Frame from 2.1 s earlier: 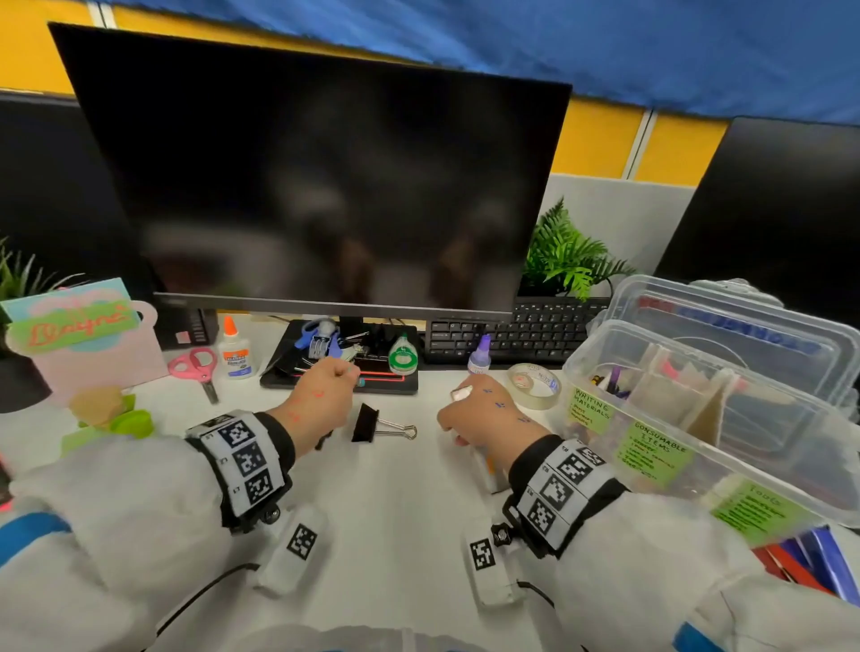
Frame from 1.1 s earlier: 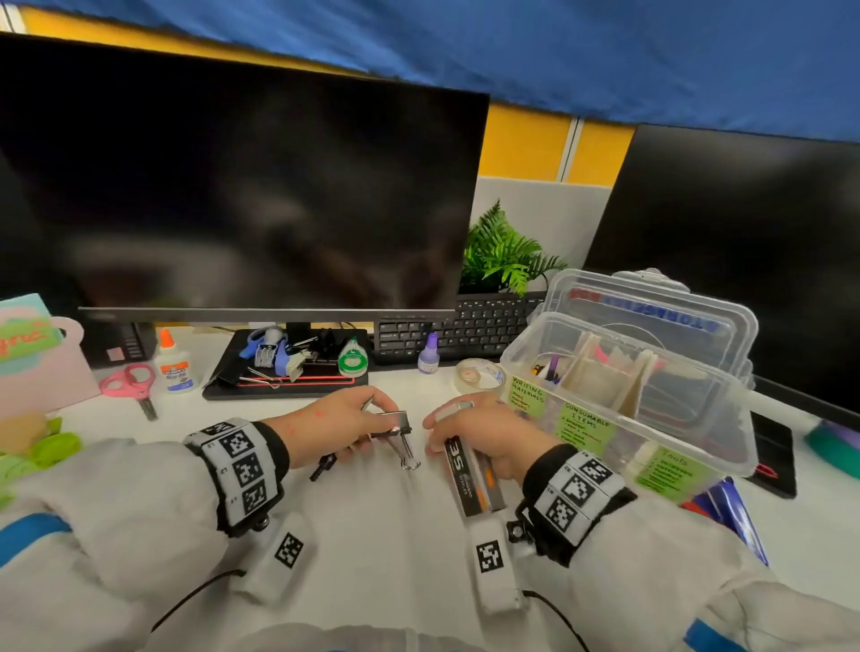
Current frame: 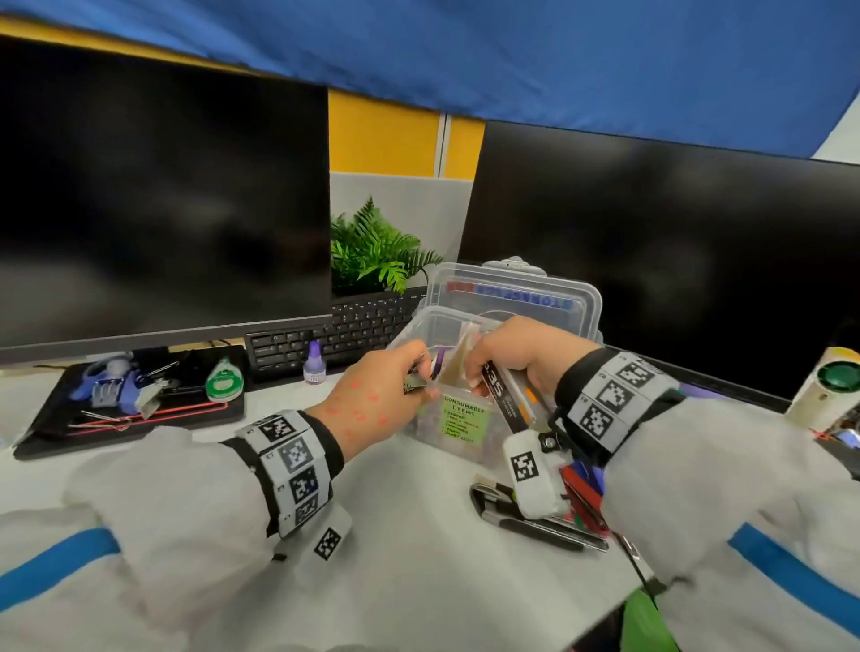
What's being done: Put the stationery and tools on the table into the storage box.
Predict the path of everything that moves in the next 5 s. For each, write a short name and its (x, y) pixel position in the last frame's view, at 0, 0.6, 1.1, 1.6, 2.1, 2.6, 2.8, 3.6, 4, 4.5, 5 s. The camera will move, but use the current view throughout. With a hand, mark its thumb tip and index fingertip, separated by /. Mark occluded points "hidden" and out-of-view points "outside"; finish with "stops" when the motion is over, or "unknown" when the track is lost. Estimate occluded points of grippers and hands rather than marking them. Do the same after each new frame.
large black binder clip: (415, 383) (417, 382) (417, 382) (412, 380) (409, 376) (407, 365) (408, 339) (544, 317) (508, 420) (497, 469) (466, 450)
No. 35 staple box: (507, 395) (492, 384) (493, 381) (498, 320) (480, 358) (479, 365) (486, 363) stops
metal drawing compass: hidden hidden hidden hidden hidden hidden hidden (464, 339) (448, 442) (469, 470) (440, 444)
black and green utility knives: (537, 520) (537, 520) (537, 520) (537, 520) (537, 520) (537, 520) (537, 520) (537, 520) (537, 520) (537, 520) (510, 508)
left hand: (436, 389)/(423, 380) (440, 390)/(424, 381) (441, 389)/(425, 382) (442, 393)/(423, 381) (441, 394)/(425, 378) (438, 389)/(427, 369) (431, 355)/(416, 321) (484, 325)/(475, 381) (472, 411)/(465, 446) (505, 501)/(487, 478) (457, 469)/(480, 422)
right hand: (474, 382)/(476, 381) (461, 393)/(466, 405) (460, 386)/(467, 393) (489, 304)/(501, 300) (493, 333)/(486, 331) (475, 335)/(483, 334) (464, 310)/(462, 307) (521, 304)/(519, 305) (481, 428)/(503, 422) (483, 480)/(503, 493) (512, 529)/(499, 488)

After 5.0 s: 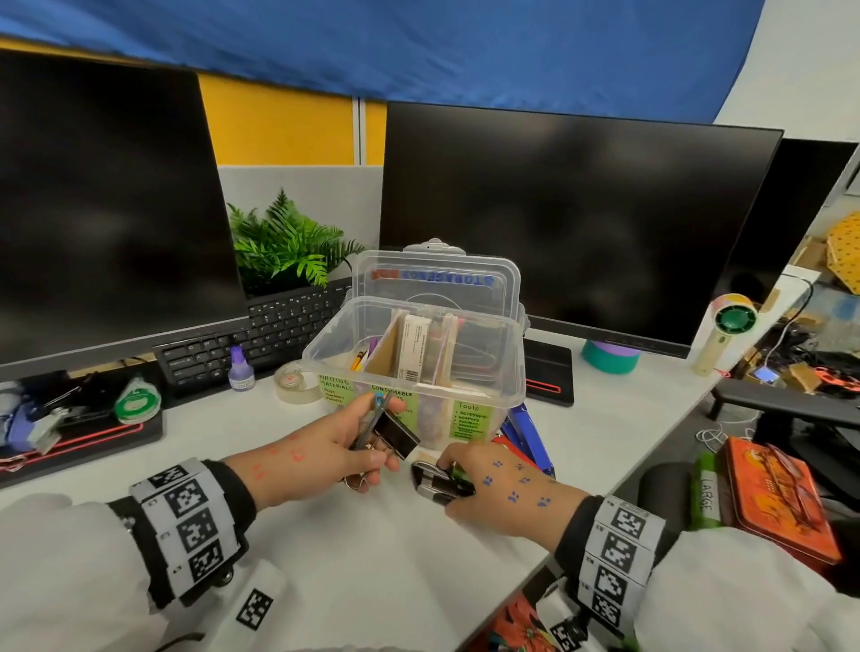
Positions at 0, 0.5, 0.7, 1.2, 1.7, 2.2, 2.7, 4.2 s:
large black binder clip: (394, 434) (393, 424) (404, 412) (392, 361) (404, 377) (429, 386) (435, 340) hidden
metal drawing compass: (367, 433) (367, 430) (380, 411) (364, 361) (383, 381) (408, 387) (404, 335) (394, 358)
black and green utility knives: (446, 484) (449, 485) (491, 461) (556, 412) (570, 536) (563, 525) (542, 375) (498, 373)
red stapler: (508, 448) (508, 448) (516, 454) (539, 471) (490, 533) (512, 520) (494, 362) hidden
left hand: (386, 455)/(406, 405) (386, 448)/(403, 407) (401, 434)/(420, 389) (414, 379)/(416, 357) (426, 384)/(429, 378) (457, 405)/(452, 398) (487, 377)/(471, 362) (406, 386)/(399, 376)
right hand: (448, 504)/(435, 467) (446, 515)/(452, 502) (476, 482)/(482, 449) (535, 446)/(551, 427) (486, 501)/(539, 493) (508, 492)/(531, 474) (493, 332)/(506, 335) (462, 392)/(452, 398)

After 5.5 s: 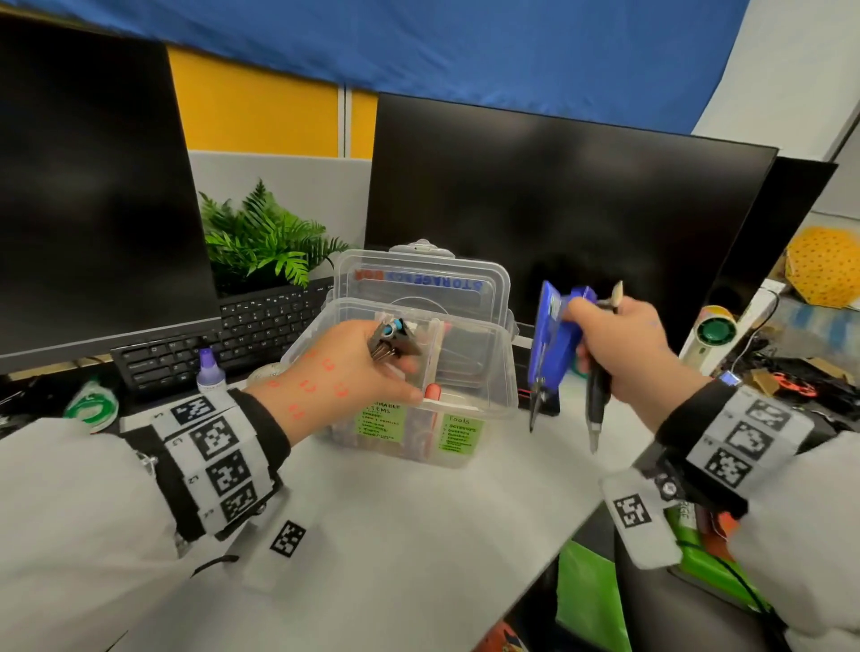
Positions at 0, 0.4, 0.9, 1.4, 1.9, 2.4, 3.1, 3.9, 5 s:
large black binder clip: (399, 344) (440, 308) (447, 344) (427, 371) (423, 367) (422, 365) (426, 314) (472, 319) (465, 317)
metal drawing compass: (384, 337) (420, 303) (438, 333) (426, 358) (421, 353) (417, 352) (405, 310) (436, 336) hidden
black and green utility knives: (599, 374) (526, 357) (535, 361) (501, 358) (479, 374) (486, 376) (471, 397) stops
blue stapler: (552, 343) (479, 319) (476, 363) (445, 387) stops
left hand: (425, 398)/(414, 369) (495, 376)/(460, 334) (483, 390)/(452, 370) (445, 412)/(435, 394) (447, 413)/(429, 394) (448, 411)/(428, 390) (467, 358)/(457, 330) (445, 347)/(435, 310) (428, 397)/(414, 410)
right hand: (563, 311)/(577, 320) (490, 295)/(498, 287) (477, 343)/(489, 327) (445, 334)/(471, 345) (473, 332)/(485, 311) (472, 342)/(484, 312) (422, 325)/(413, 303) (461, 313)/(459, 316) (470, 336)/(472, 343)

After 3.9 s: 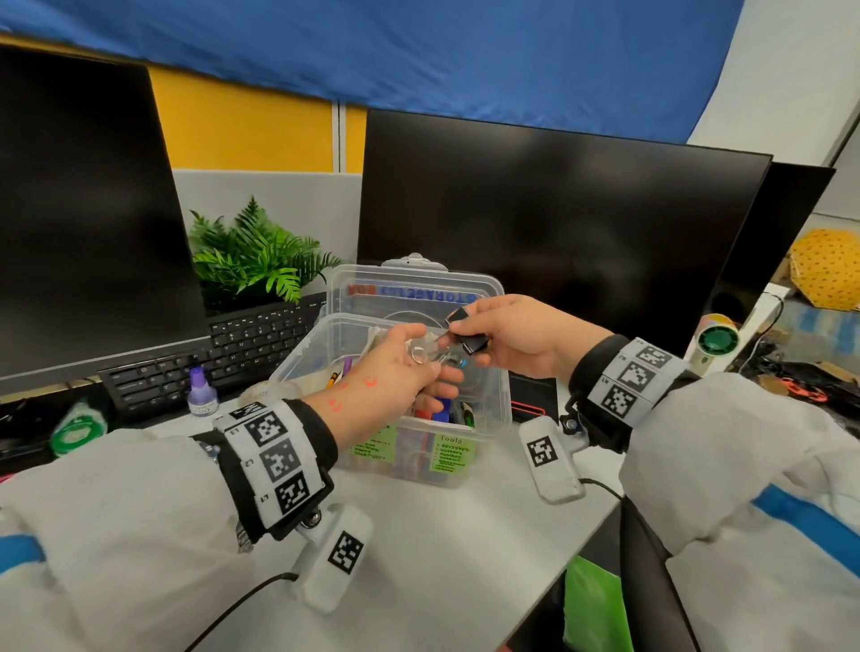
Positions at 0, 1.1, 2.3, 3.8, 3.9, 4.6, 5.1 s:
white Artline stamp pad: hidden hidden outside (43, 452) (86, 410) (416, 342) (406, 380)
small purple ink bottle: (202, 393) (202, 393) (191, 419) (168, 499) (199, 474) hidden hidden
left hand: (436, 363)/(426, 326) (418, 416)/(404, 429) outside (29, 398)/(37, 403) (94, 386)/(112, 383) (391, 436)/(384, 377) (385, 432)/(384, 420)
right hand: (452, 329)/(450, 331) (464, 351)/(466, 357) (172, 396)/(165, 395) (74, 457)/(80, 464) (114, 414)/(117, 424) (425, 328)/(414, 330) (399, 354)/(409, 342)

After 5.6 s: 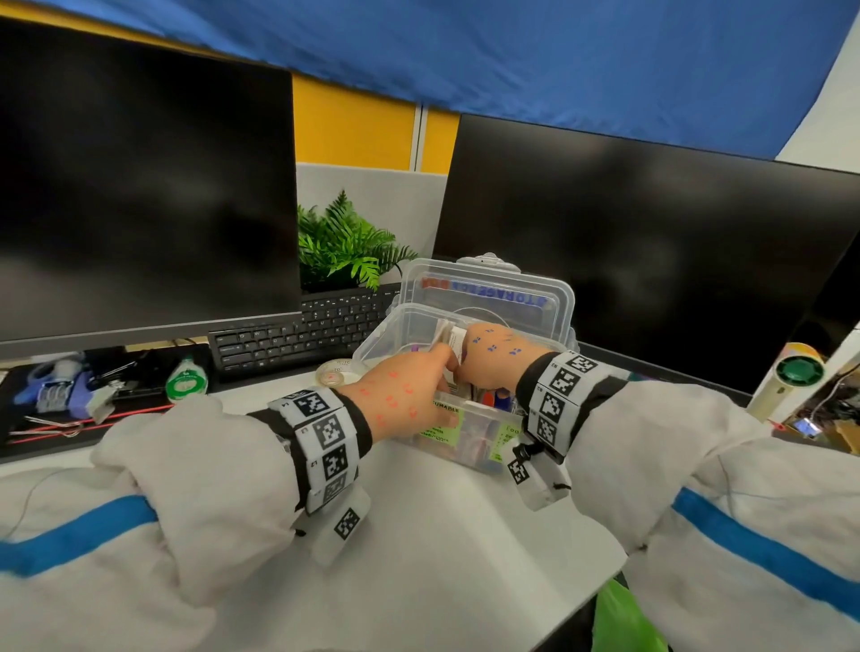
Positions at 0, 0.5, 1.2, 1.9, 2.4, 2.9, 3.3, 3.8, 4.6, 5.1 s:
small purple ink bottle: hidden hidden (505, 362) (451, 380) (439, 378) (439, 378) (439, 378) (439, 378) hidden hidden
roll of clear tape: (337, 375) (337, 375) (337, 375) (337, 375) (325, 379) (314, 383) (305, 386) (281, 431) (470, 277) (454, 352)
green and white correction tape: (185, 380) (185, 380) (185, 380) (185, 380) (185, 380) (185, 380) (192, 379) (219, 372) (452, 346) hidden
left hand: (457, 419)/(457, 370) (460, 411)/(458, 402) (450, 410)/(455, 399) (469, 398)/(441, 355) (425, 360)/(412, 331) (214, 411)/(223, 373) (199, 420)/(218, 405) (216, 380)/(198, 378) (447, 367)/(426, 326) (454, 424)/(444, 390)
right hand: (466, 365)/(474, 372) (476, 337)/(481, 335) (487, 330)/(484, 331) (461, 366)/(454, 371) (440, 334)/(434, 339) (297, 367)/(299, 370) (311, 401)/(314, 382) (269, 394)/(264, 404) (455, 317)/(459, 306) (450, 397)/(448, 376)

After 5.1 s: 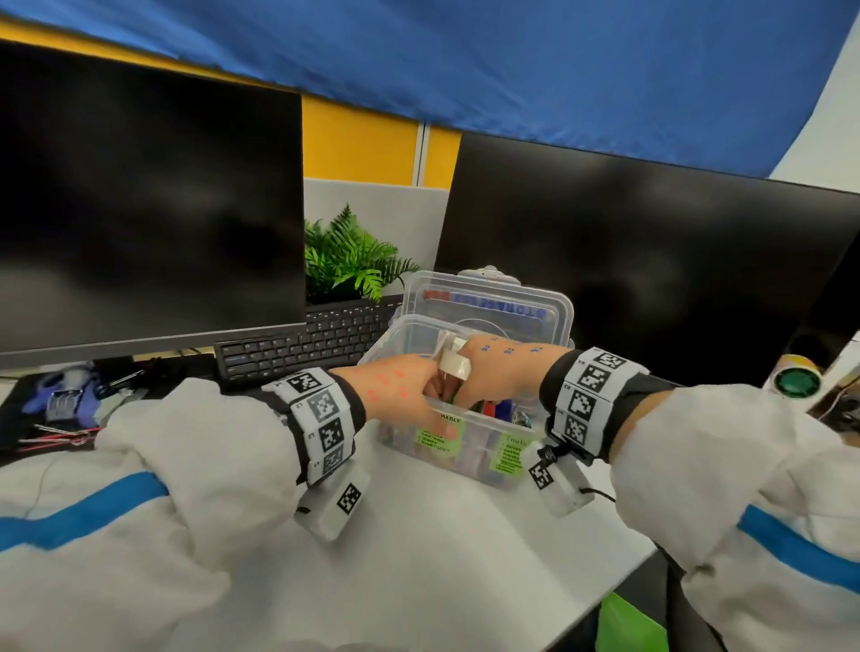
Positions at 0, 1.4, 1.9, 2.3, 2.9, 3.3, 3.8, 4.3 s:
left hand: (455, 434)/(446, 400) (448, 427)/(442, 420) (447, 427)/(435, 421) (433, 413)/(449, 375) (74, 477)/(65, 454) outside outside outside
right hand: (452, 407)/(450, 386) (454, 382)/(464, 388) (439, 385)/(456, 382) (440, 388)/(448, 378) (124, 406)/(130, 414) outside outside outside

